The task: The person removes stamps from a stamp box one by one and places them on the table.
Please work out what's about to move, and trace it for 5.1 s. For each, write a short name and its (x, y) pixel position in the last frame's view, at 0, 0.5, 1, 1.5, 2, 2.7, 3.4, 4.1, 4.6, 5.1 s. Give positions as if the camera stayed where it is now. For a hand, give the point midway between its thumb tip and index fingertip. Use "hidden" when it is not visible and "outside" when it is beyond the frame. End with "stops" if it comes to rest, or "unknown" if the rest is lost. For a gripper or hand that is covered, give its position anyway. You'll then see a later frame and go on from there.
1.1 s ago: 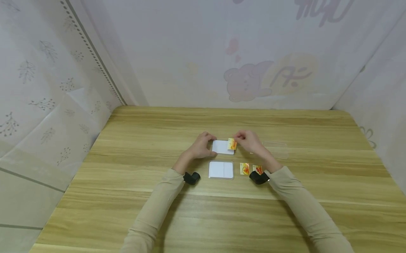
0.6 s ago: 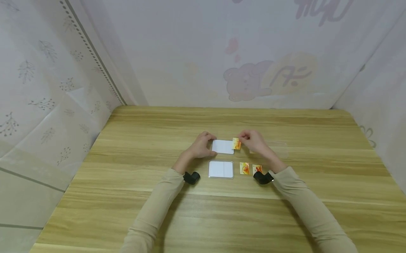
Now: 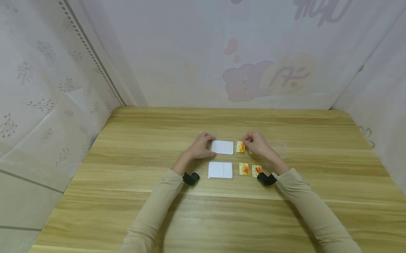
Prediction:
left hand: (211, 147) (211, 147) (211, 147) (211, 146) (220, 141) (240, 141) (259, 143) (262, 147) stops
right hand: (239, 142) (239, 144) (240, 144) (241, 142) (247, 140) (262, 142) (274, 146) (278, 149) stops

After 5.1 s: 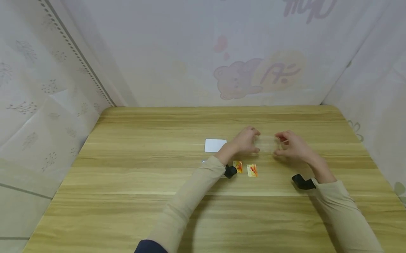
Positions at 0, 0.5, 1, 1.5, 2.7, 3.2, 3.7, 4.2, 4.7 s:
clear plastic box lid: (267, 144) (263, 144) (256, 144) (245, 144) (225, 143) (219, 143) (216, 145) (215, 146) hidden
left hand: (256, 142) (250, 142) (243, 143) (233, 143) (213, 143) (207, 144) (204, 145) (203, 146) unknown
right hand: (271, 145) (267, 145) (260, 145) (250, 146) (229, 144) (222, 144) (218, 146) (217, 147) unknown

